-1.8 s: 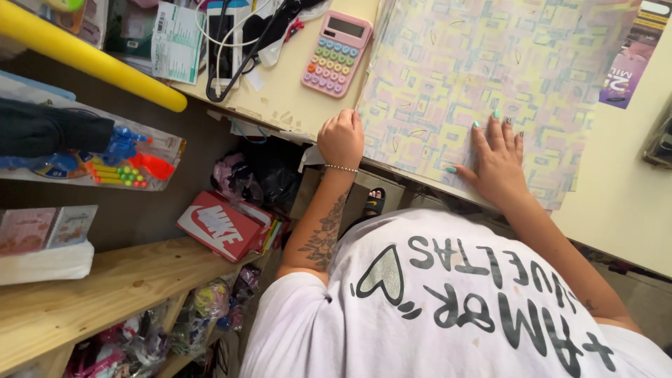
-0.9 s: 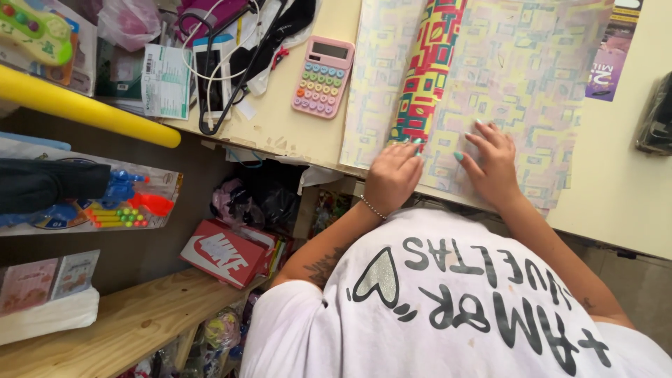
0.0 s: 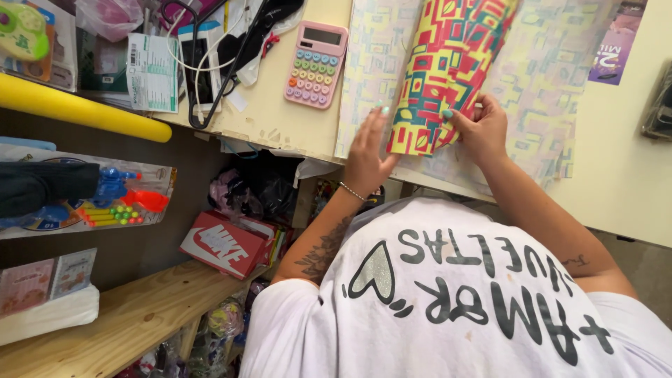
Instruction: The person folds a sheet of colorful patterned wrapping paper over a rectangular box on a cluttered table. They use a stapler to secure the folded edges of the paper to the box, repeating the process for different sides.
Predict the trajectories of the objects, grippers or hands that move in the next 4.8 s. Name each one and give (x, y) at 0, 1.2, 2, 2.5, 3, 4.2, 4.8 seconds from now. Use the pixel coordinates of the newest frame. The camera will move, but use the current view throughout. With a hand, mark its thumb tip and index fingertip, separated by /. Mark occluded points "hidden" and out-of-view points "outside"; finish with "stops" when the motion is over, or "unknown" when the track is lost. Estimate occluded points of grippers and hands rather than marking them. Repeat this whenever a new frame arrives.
colorful patterned wrapping paper sheet: (478, 73) (479, 87) (484, 81) (483, 59) (474, 70) (473, 80) (460, 73)
left hand: (400, 147)/(386, 114) (408, 148)/(422, 132) (409, 151)/(422, 133) (406, 149)/(421, 134) (406, 153)/(419, 135) (432, 147)/(444, 137) (432, 150)/(455, 137)
right hand: (445, 109)/(463, 100) (445, 114)/(482, 79) (447, 115)/(471, 84) (404, 121)/(395, 105) outside (504, 167)/(508, 158) (451, 165)/(451, 155)

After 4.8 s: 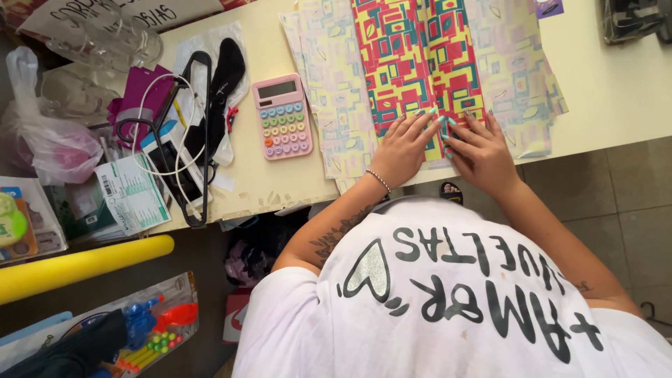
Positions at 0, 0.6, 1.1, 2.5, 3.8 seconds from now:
left hand: (424, 144)/(441, 123) (427, 144)/(445, 131) (431, 143)/(442, 131) (442, 145)/(445, 135) outside
right hand: (449, 150)/(445, 141) (456, 161)/(446, 145) (455, 168)/(447, 144) (419, 6)/outside (430, 107)/(462, 65)

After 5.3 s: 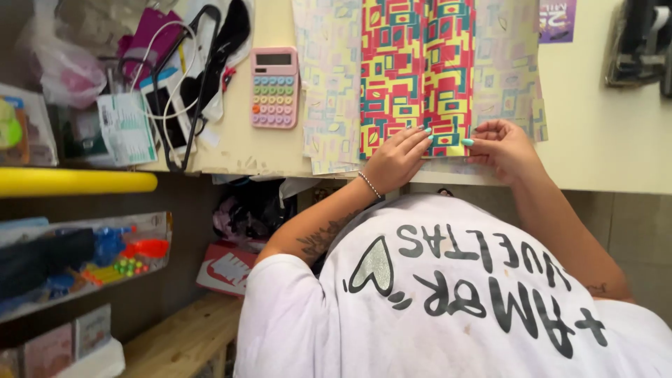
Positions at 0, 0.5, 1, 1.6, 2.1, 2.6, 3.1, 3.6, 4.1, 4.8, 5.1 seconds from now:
colorful patterned wrapping paper sheet: (418, 68) (419, 68) (423, 73) (423, 65) (418, 68) (416, 71) (415, 75) (415, 74) (412, 76) stops
left hand: (428, 157)/(433, 140) (425, 156)/(430, 150) (425, 155)/(428, 154) (394, 153)/(399, 148) (376, 149)/(382, 144) (384, 153)/(397, 155) (374, 153)/(400, 153) (379, 159)/(412, 148) (383, 158)/(410, 153) (385, 159)/(400, 154) (363, 170)/(367, 155)
right hand: (470, 142)/(481, 129) (437, 158)/(433, 154) (451, 161)/(450, 165) (439, 150)/(437, 147) (440, 153)/(436, 150) (439, 148)/(452, 135) (454, 147)/(472, 135) (464, 143)/(480, 142) (434, 172)/(422, 156) (428, 173)/(418, 154) (421, 177)/(408, 157)

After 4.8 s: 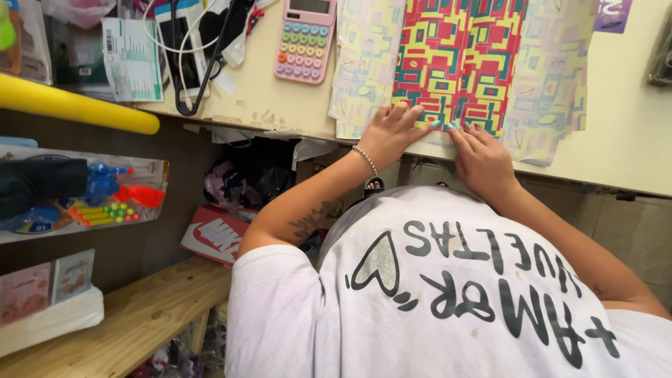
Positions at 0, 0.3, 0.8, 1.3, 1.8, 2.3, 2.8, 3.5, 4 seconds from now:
left hand: (414, 131)/(431, 128) (389, 140)/(396, 124) (435, 140)/(438, 135) (436, 127)/(442, 123) (443, 114)/(439, 112) (444, 117)/(434, 112) (443, 115)/(437, 113) (418, 112)/(419, 108) (413, 133)/(423, 121)
right hand: (458, 151)/(451, 129) (449, 155)/(440, 132) (455, 147)/(445, 133) (456, 132)/(453, 133) (462, 119)/(468, 119) (476, 120)/(497, 125) (459, 140)/(451, 124) (448, 148)/(444, 121) (442, 149)/(439, 123)

